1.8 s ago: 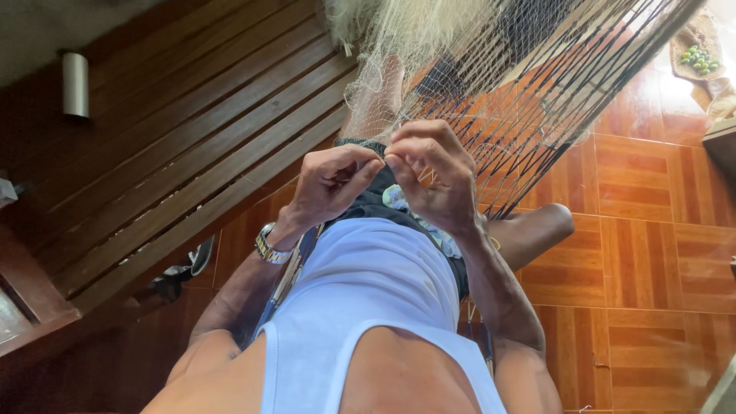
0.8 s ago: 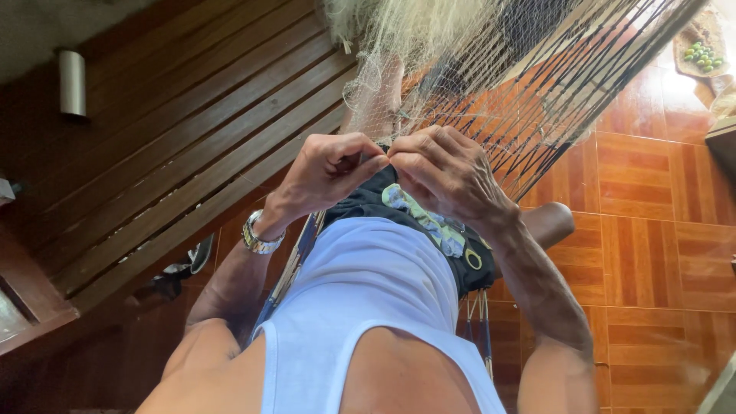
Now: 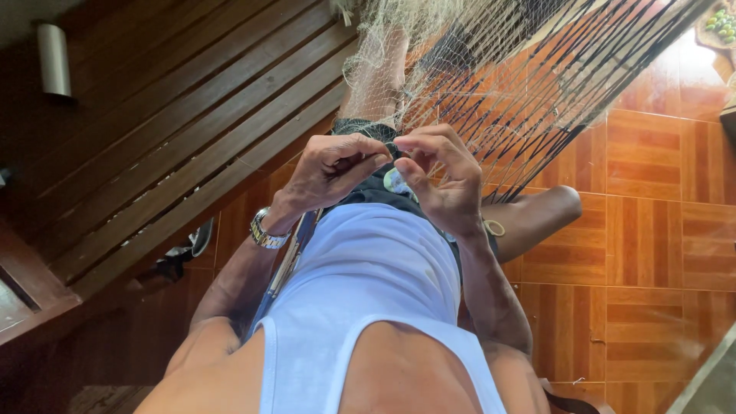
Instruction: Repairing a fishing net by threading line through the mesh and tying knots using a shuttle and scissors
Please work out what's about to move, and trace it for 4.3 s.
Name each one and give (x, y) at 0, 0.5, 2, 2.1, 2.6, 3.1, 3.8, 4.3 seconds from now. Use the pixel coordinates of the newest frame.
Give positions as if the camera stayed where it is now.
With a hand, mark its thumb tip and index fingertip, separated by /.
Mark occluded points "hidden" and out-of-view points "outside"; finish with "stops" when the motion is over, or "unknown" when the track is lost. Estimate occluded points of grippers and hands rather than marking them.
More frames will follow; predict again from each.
pale nylon fishing net: (403, 48) (399, 50) (408, 44) (407, 39) (409, 23) (402, 29) stops
bamboo netting shuttle: hidden hidden hidden hidden (363, 204) (381, 177) (407, 185) (413, 182)
left hand: (384, 157)/(392, 155) (383, 152)/(389, 152) (378, 171)/(391, 170) (378, 164)/(390, 165) (384, 137)/(397, 137) (375, 122)/(371, 96) (345, 103)/(340, 117) (365, 131)/(377, 153)
right hand: (397, 158)/(397, 141) (392, 152)/(394, 148) (426, 128)/(430, 114) (413, 157)/(423, 123) (374, 197)/(394, 154) (386, 187)/(380, 163) (392, 174)/(392, 167) (408, 163)/(402, 168)

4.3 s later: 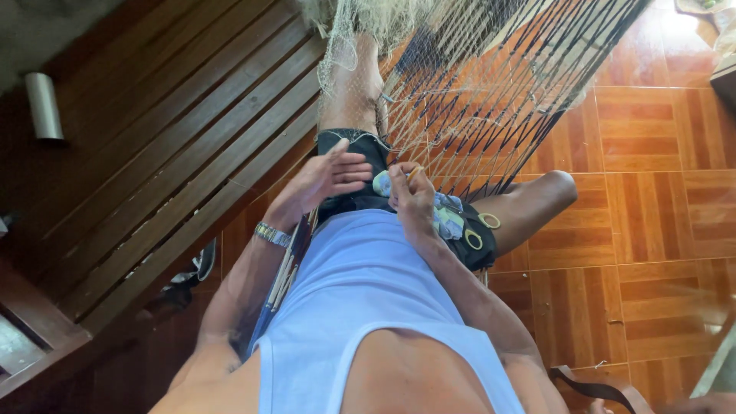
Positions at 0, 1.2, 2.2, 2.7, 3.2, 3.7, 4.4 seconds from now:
pale nylon fishing net: (370, 40) (383, 22) (357, 24) (349, 24) (341, 27) (342, 41) (325, 45)
bamboo netting shuttle: (403, 184) (435, 189) (440, 190) (438, 191) (432, 189) (426, 189) (468, 211)
left hand: (349, 139)/(365, 159) (318, 103)/(338, 101) (308, 112)/(315, 109) (323, 120)/(331, 126) (319, 122)/(320, 132) (324, 131)/(343, 141) (316, 134)/(309, 138)
right hand: (395, 166)/(390, 171) (415, 176)/(411, 179) (424, 169)/(416, 169) (422, 170)/(413, 172) (415, 170)/(407, 171) (409, 170)/(401, 173) (463, 185)/(450, 179)

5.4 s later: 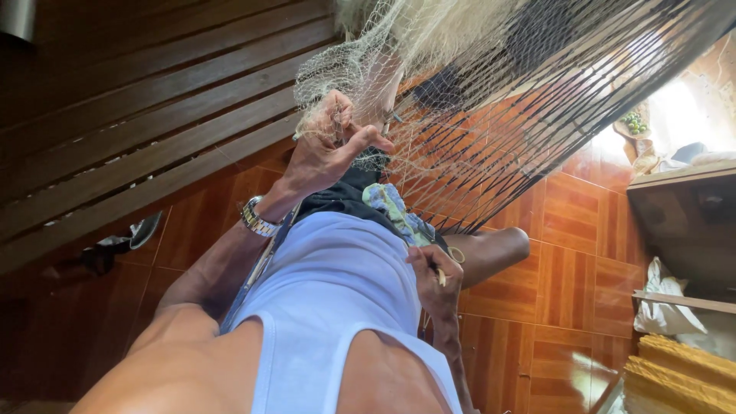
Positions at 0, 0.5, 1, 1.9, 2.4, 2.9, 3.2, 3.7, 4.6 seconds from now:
pale nylon fishing net: (379, 52) (380, 47) (376, 48) (375, 59) (351, 89) (334, 93) (338, 80) (345, 83) (307, 106)
bamboo netting shuttle: (437, 270) (452, 273) (474, 297) (446, 239) (485, 234) (458, 243) (454, 232) (445, 218) (423, 231)
left hand: (383, 132)/(362, 135) (384, 112)/(369, 131) (382, 128)/(347, 121) (365, 128)/(341, 119) (340, 136)/(319, 124) (319, 128)/(298, 115) (314, 113)/(301, 102) (326, 103)/(311, 93) (293, 93)/(277, 91)
right hand: (412, 247)/(408, 257) (447, 253)/(430, 249) (510, 290)/(467, 284) (452, 251)/(444, 227) (479, 247)/(462, 235) (451, 255)/(439, 241) (452, 245)/(436, 242) (446, 233)/(434, 240) (429, 238)/(415, 250)

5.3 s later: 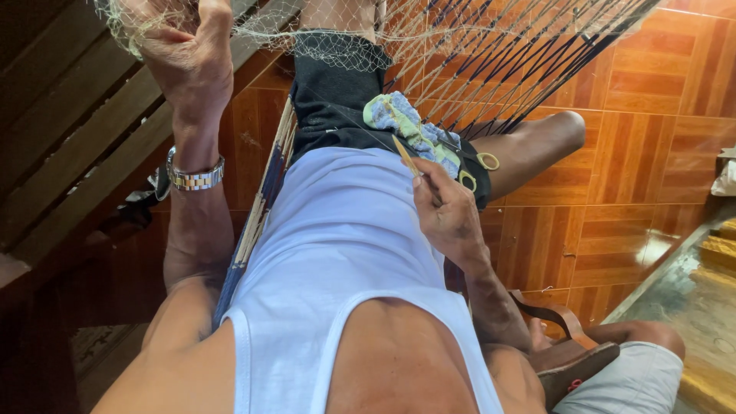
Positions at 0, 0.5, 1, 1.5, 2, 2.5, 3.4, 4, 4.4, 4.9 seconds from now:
pale nylon fishing net: (236, 23) (243, 23) (249, 15) outside outside outside outside outside outside outside
bamboo netting shuttle: (417, 173) (417, 165) (421, 176) (497, 161) (570, 169) (499, 117) (400, 47) (400, 42) (397, 41) (377, 77)
left hand: (211, 8)/(200, 28) (221, 2)/outside outside (273, 32)/(238, 17) (327, 68)/(285, 57) (321, 61)/(295, 55) (325, 63)/(360, 70) (327, 72)/(354, 72) (318, 64)/(348, 69) (346, 68)/(338, 69)
right hand: (419, 180)/(407, 163) (418, 174)/(412, 162) (407, 169)/(423, 189) (498, 159)/(498, 169) (603, 172)/(565, 166) (497, 132)/(480, 82) (419, 60)/(385, 47) (415, 51)/(383, 40) (415, 34)/(390, 35) (397, 79)/(365, 62)

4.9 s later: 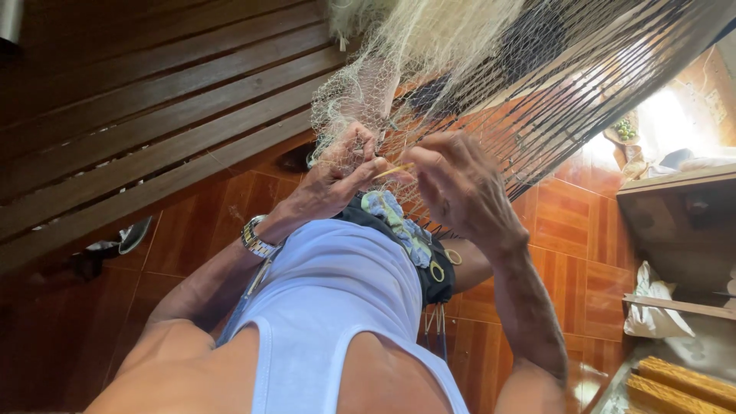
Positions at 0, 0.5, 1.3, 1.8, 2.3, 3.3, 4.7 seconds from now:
pale nylon fishing net: (388, 71) (400, 70) (405, 76) (397, 73) (397, 75) (408, 80) (404, 76)
bamboo netting shuttle: (408, 168) (402, 188) (384, 236) (449, 265) (448, 285) (370, 304) (529, 225)
left hand: (382, 162)/(376, 161) (383, 176)/(381, 176) (393, 176)/(384, 179) (379, 159)/(384, 166) (388, 168)/(388, 180) (390, 181)/(373, 170) (374, 150)/(404, 155)
right hand: (421, 171)/(402, 158) (390, 192)/(382, 184) (349, 272)/(358, 287) (455, 270)/(447, 260) (450, 276)/(410, 277) (368, 329)/(337, 332) (558, 238)/(561, 217)

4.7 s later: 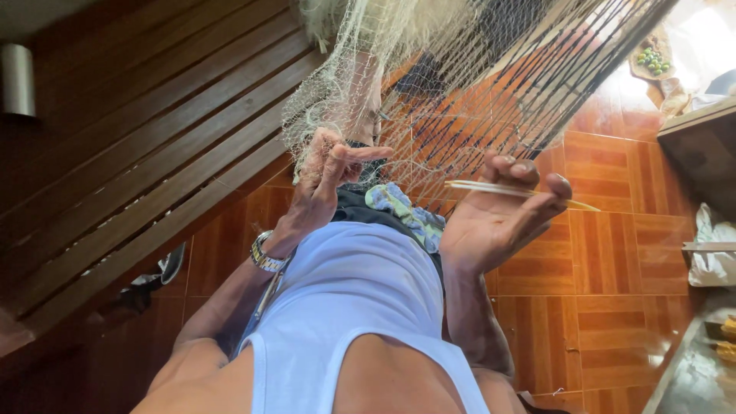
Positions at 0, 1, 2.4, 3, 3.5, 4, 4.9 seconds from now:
pale nylon fishing net: (359, 67) (356, 61) (360, 57) (359, 60) (354, 56) stops
bamboo netting shuttle: (520, 193) (411, 165) (393, 170) (392, 168) (442, 166) (453, 230) (444, 232)
left hand: (344, 147)/(379, 146) (350, 153)/(360, 155) (350, 151)/(364, 154) (353, 154)/(367, 158) (345, 150)/(337, 150) (344, 145)/(343, 132) (335, 134)/(329, 143)
right hand: (551, 202)/(552, 178) (407, 169)/(395, 156) (402, 179)/(392, 165) (400, 169)/(390, 163) (441, 179)/(436, 165) (451, 234)/(443, 226) (433, 231)/(423, 227)

